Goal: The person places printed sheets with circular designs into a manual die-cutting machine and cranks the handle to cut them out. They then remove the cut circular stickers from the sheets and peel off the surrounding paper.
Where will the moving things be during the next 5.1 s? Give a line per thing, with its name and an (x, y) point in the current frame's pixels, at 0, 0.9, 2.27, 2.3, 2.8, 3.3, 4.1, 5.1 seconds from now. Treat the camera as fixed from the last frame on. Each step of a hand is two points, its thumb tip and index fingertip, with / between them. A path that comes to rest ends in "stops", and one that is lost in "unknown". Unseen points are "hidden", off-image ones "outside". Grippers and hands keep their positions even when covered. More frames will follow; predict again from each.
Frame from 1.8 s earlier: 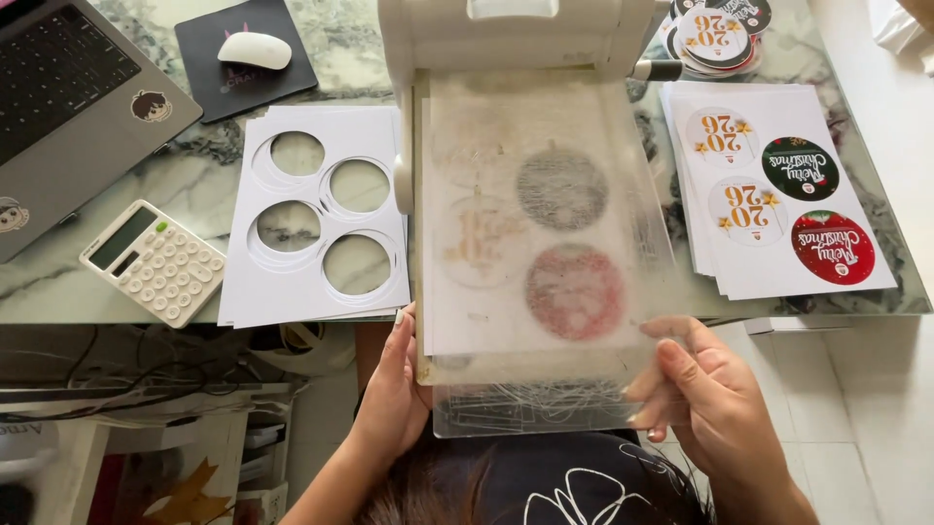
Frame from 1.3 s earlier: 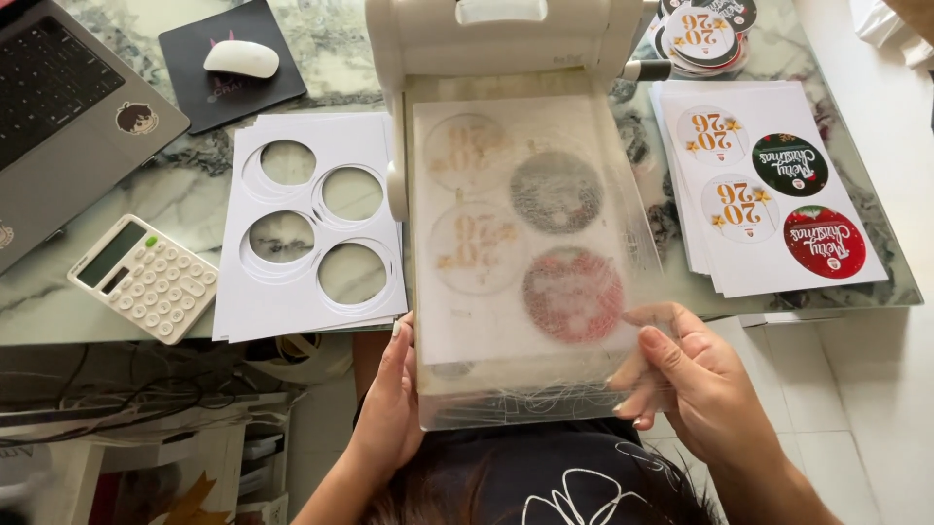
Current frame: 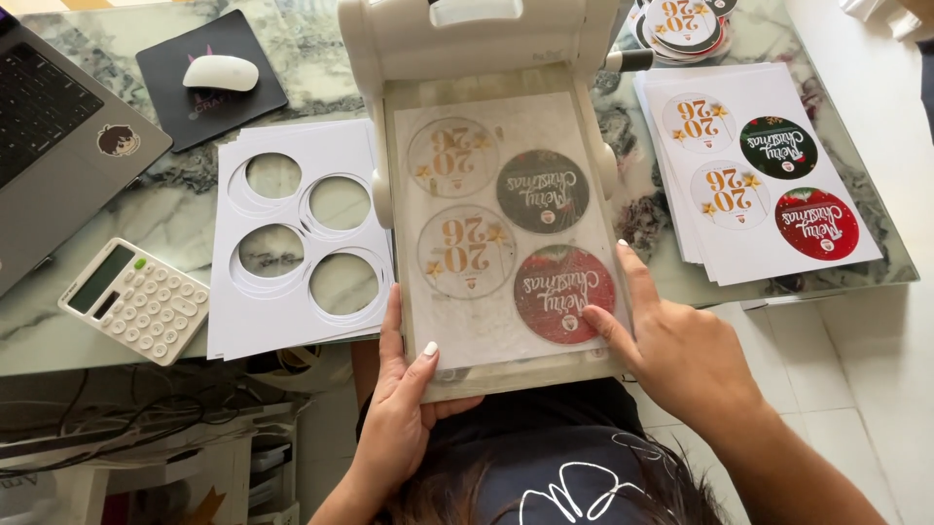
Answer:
clear plastic cutting plate: (506, 236) (506, 213) (496, 181) (496, 181) (487, 175) (488, 165) (499, 141) (501, 154)
yellowed cutting platform: (506, 241) (506, 219) (497, 189) (496, 188) (490, 181) (490, 171) (499, 147) (501, 165)
white sheet with four circles: (505, 226) (502, 207) (494, 171) (496, 170) (496, 161) (498, 158) (499, 135) (500, 169)
die-cutter crank handle: (630, 60) (630, 60) (630, 60) (630, 60) (660, 66) outside (641, 52) outside
white and gold 2026 circle: (452, 156) (449, 135) (438, 99) (437, 101) (433, 93) (440, 89) (445, 82) hidden
white and gold 2026 circle: (466, 251) (461, 227) (452, 183) (455, 181) (458, 178) (460, 171) (461, 151) (461, 174)
green Merry Christmas circle: (543, 191) (537, 169) (524, 129) (526, 127) (526, 121) (528, 115) (532, 101) (529, 137)
red Merry Christmas circle: (563, 293) (557, 270) (545, 219) (548, 217) (554, 213) (553, 209) (551, 189) (547, 213)
left hand: (430, 349)/(392, 289) (425, 317)/(396, 254) (578, 296)/(571, 231) (577, 296)/(569, 230) (569, 294)/(555, 223) (565, 272)/(557, 210) (581, 252)/(570, 185) outside
right hand: (590, 317)/(627, 244) (602, 270)/(616, 216) (616, 180)/(618, 165) (632, 161)/(629, 155) (660, 100)/(660, 78) outside (643, 77)/(635, 78) outside

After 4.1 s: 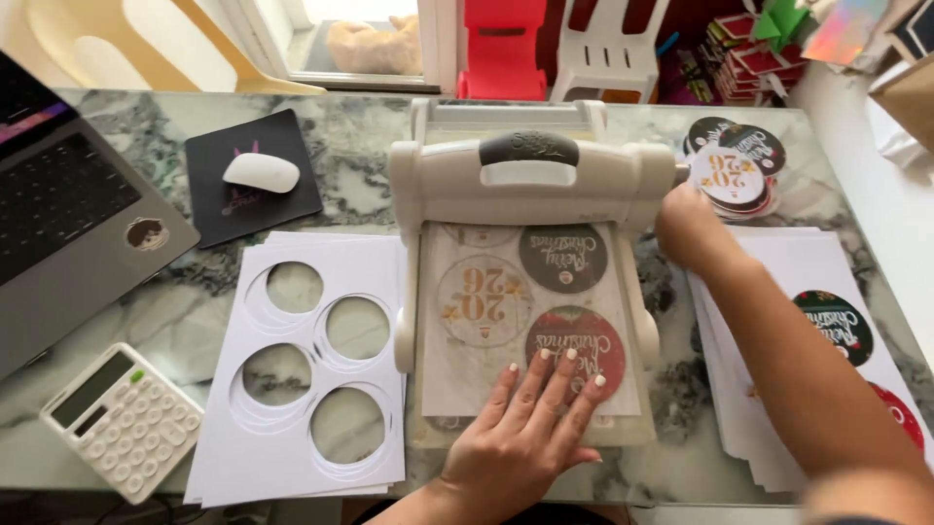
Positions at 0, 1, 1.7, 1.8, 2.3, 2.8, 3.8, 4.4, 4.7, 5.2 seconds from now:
clear plastic cutting plate: (525, 314) (523, 284) (522, 275) (524, 254) (518, 257) (519, 250) (504, 115) stops
yellowed cutting platform: (525, 321) (522, 295) (521, 285) (522, 268) (517, 267) (518, 261) (521, 279) (525, 289) (527, 285) (497, 133)
white sheet with four circles: (525, 289) (520, 281) (519, 268) (520, 260) (510, 266) (510, 270) (506, 257) (509, 129) (510, 126) (502, 136)
die-cutter crank handle: (676, 197) (701, 98) (676, 192) (671, 242) (665, 244) (674, 208) (737, 196) (712, 242) (698, 102) (747, 178)
white and gold 2026 circle: (476, 235) hidden hidden hidden hidden (478, 136) (476, 115) (477, 116) (478, 116) (474, 103)
white and gold 2026 circle: (483, 299) (480, 285) (486, 264) (483, 262) (485, 260) (492, 255) hidden hidden hidden (469, 155)
green Merry Christmas circle: (563, 257) (553, 249) (555, 240) (552, 241) hidden hidden (551, 138) (550, 138) (547, 137) (540, 131)
red Merry Christmas circle: (575, 351) (564, 335) (564, 308) (561, 304) (565, 289) (565, 278) (556, 248) stops
left hand: (605, 460)/(599, 382) (563, 147)/(513, 154) (563, 143)/(515, 147) (566, 154)/(523, 144) (565, 150)/(522, 143) (562, 147)/(515, 147) (563, 147)/(519, 145) (562, 150)/(515, 147) (561, 145)/(515, 148) (435, 78)/(412, 98)
right hand: (676, 221)/(668, 219) (721, 108)/(691, 88) (663, 204)/(651, 188) (654, 287)/(666, 250) (647, 265)/(666, 248) (660, 223)/(668, 222) (743, 185)/(750, 201) (718, 232)/(737, 259) (703, 92)/(705, 90) (761, 153)/(765, 164)

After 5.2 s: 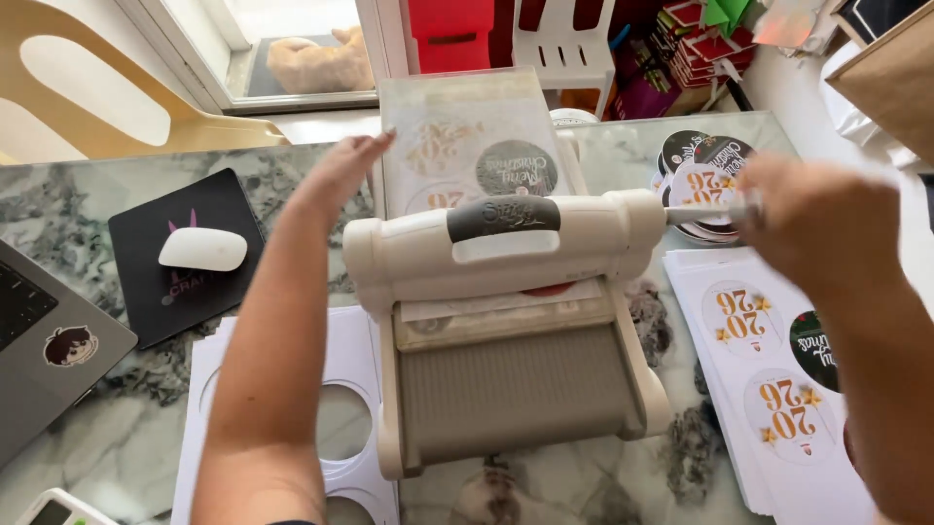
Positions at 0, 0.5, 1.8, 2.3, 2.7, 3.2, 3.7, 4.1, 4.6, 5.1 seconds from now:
clear plastic cutting plate: (470, 160) (472, 158) (474, 145) (473, 142) (472, 137) (470, 132) (469, 130) (470, 126) (473, 125) (460, 29)
yellowed cutting platform: (470, 175) (471, 166) (474, 152) (473, 149) (473, 145) (470, 139) (469, 137) (470, 133) (472, 131) (460, 39)
white sheet with four circles: (476, 178) (473, 175) (477, 163) (474, 158) (476, 153) (473, 141) (472, 140) (472, 137) (472, 130) (452, 3)
die-cutter crank handle: (747, 213) (716, 296) (680, 129) (680, 301) (679, 133) (752, 243) (674, 297) (664, 155) (669, 205) (673, 254)
white and gold 2026 circle: (441, 146) (437, 134) (440, 117) (440, 115) (440, 113) (436, 102) (435, 102) (435, 98) (430, 83) (449, 187)
white and gold 2026 circle: (442, 201) (441, 198) (444, 182) (443, 178) (445, 173) (443, 161) (442, 161) (441, 159) (439, 144) (399, 3)
green Merry Christmas circle: (517, 169) (512, 162) (511, 142) (510, 137) (510, 134) (505, 121) (504, 119) (504, 115) (502, 104) outside
red Merry Christmas circle: (546, 290) hidden (524, 192) (524, 190) (526, 189) (521, 180) (521, 180) (522, 177) (521, 171) (513, 50)
left hand: (396, 131)/(372, 145) (407, 143)/(398, 150) (421, 135)/(407, 150) (415, 137)/(404, 151) (415, 141)/(403, 153) (403, 138)/(396, 154) (402, 142)/(394, 156) (403, 137)/(397, 150) (410, 123)/(406, 134) outside/(370, 8)
right hand: (757, 182)/(761, 192) (714, 285)/(735, 302) (680, 109)/(684, 115) (686, 300)/(681, 289) (686, 114)/(684, 119) (737, 248)/(747, 238) (686, 310)/(679, 304) (687, 130)/(647, 131) (506, 107)/(526, 139) outside

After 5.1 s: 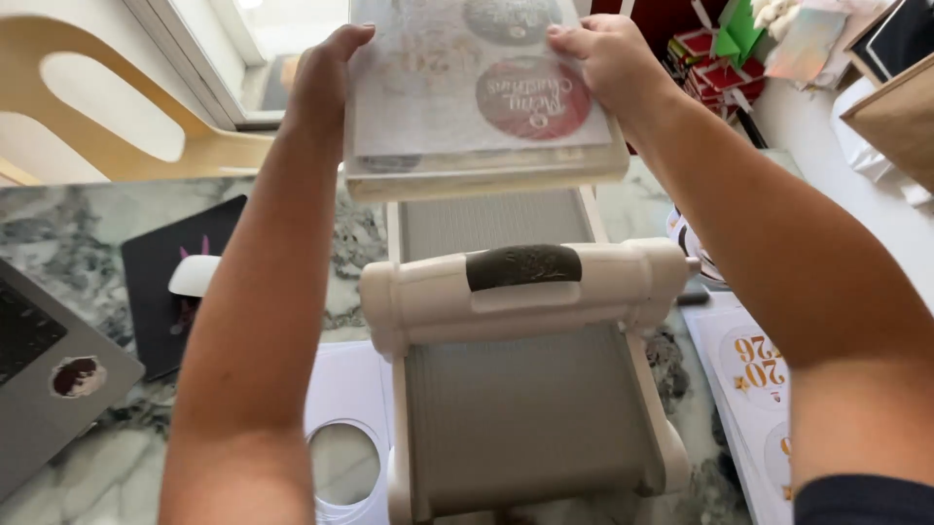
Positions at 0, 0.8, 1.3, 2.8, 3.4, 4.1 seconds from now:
clear plastic cutting plate: (479, 73) outside outside outside outside outside
yellowed cutting platform: (479, 85) outside outside outside stops
white sheet with four circles: (473, 51) outside outside outside outside outside
white and gold 2026 circle: (463, 229) outside (491, 503) (484, 481) (484, 481) (511, 495)
white and gold 2026 circle: (420, 51) outside outside outside outside outside
green Merry Christmas circle: (512, 17) outside outside outside outside outside
red Merry Christmas circle: (533, 98) outside outside outside outside outside
left hand: (370, 32)/(390, 54) outside outside (381, 498)/(364, 427) (425, 368)/(405, 370) (454, 519)/(434, 432)
right hand: (547, 30)/(543, 50) outside outside outside outside/(910, 515) outside/(537, 476)

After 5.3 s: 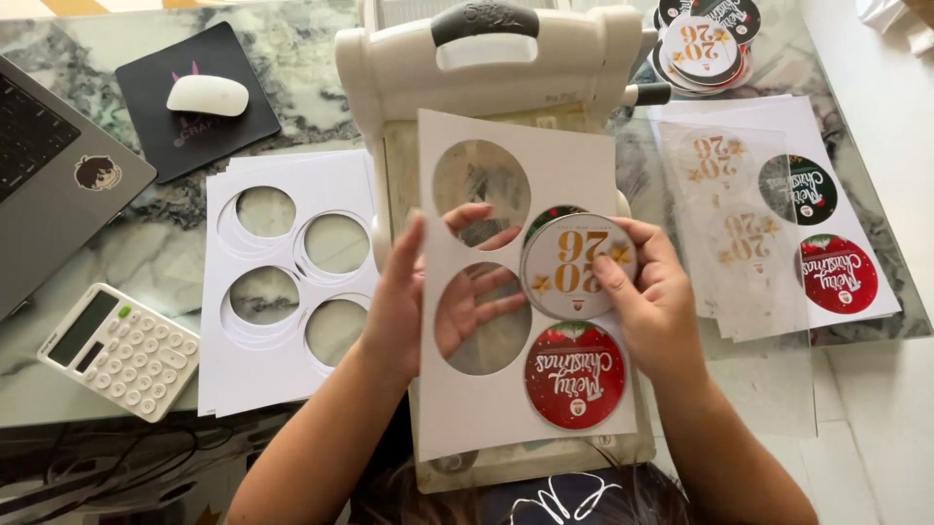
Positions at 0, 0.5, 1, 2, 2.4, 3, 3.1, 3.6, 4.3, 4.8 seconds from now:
white sheet with four circles: (522, 280) (479, 293) (499, 330) (446, 302) (294, 285) stops
white and gold 2026 circle: (578, 267) (535, 283) (587, 403) (620, 312) (571, 282) (519, 287) (520, 289) (506, 292) (509, 315) (512, 304)
green Merry Christmas circle: (552, 219) (517, 228) (577, 473) hidden hidden hidden hidden hidden hidden hidden
red Merry Christmas circle: (575, 375) (554, 378) hidden hidden hidden hidden hidden hidden (476, 257) (476, 257)
thin metal ring dies: hidden hidden hidden hidden hidden hidden hidden (608, 279) (569, 310) (560, 297)
left hand: (412, 222)/(485, 211) (370, 235)/(462, 226) (383, 302)/(479, 284) (371, 342)/(379, 304) (214, 311)/(164, 278) (505, 299)/(483, 250) (507, 301)/(481, 251) (481, 283)/(471, 228) (494, 312)/(458, 218) (490, 296)/(474, 255)
right hand: (601, 260)/(609, 223) (542, 284)/(560, 251) (597, 385)/(568, 341) (645, 301)/(649, 273) (599, 271)/(602, 227) (574, 253)/(569, 237) (570, 250)/(564, 237) (592, 248)/(608, 241) (549, 238)/(552, 254) (564, 255)/(566, 256)

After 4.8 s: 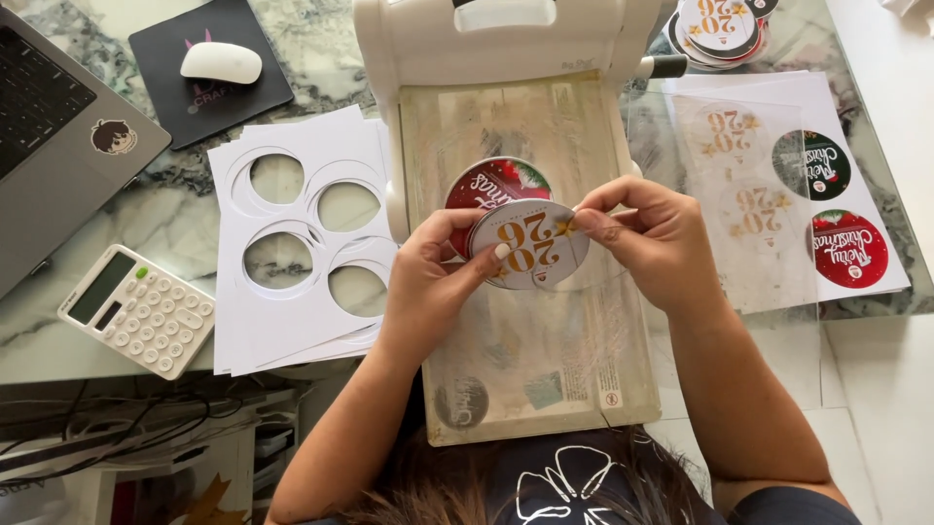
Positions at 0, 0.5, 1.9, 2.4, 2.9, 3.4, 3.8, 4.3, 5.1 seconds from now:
white and gold 2026 circle: (531, 245) (538, 256) (509, 298) stops
green Merry Christmas circle: hidden (529, 207) (540, 211) (551, 206) (512, 195) (510, 199) (513, 188) (544, 212) (557, 251)
red Merry Christmas circle: (496, 193) (496, 193) (496, 193) (496, 193) (496, 193) (496, 193) (496, 193) (496, 193) (532, 216)
thin metal ring dies: (572, 257) (576, 264) (596, 286) (579, 289) (573, 301) (566, 313) (568, 301) (657, 274) (570, 285)
left hand: (504, 253)/(489, 214) (512, 260)/(494, 219) (514, 274)/(494, 193) (500, 237)/(500, 233) (494, 233)/(489, 237) (491, 237)/(486, 239) (508, 247)/(497, 244) (514, 264)/(502, 250) (516, 277)/(510, 259)
right hand: (577, 215)/(580, 215) (570, 222)/(575, 218) (599, 215)/(599, 210) (613, 203)/(616, 194) (675, 188)/(688, 172) (563, 255)/(554, 246) (566, 223)/(562, 221) (679, 205)/(631, 201) (583, 204)/(574, 184)

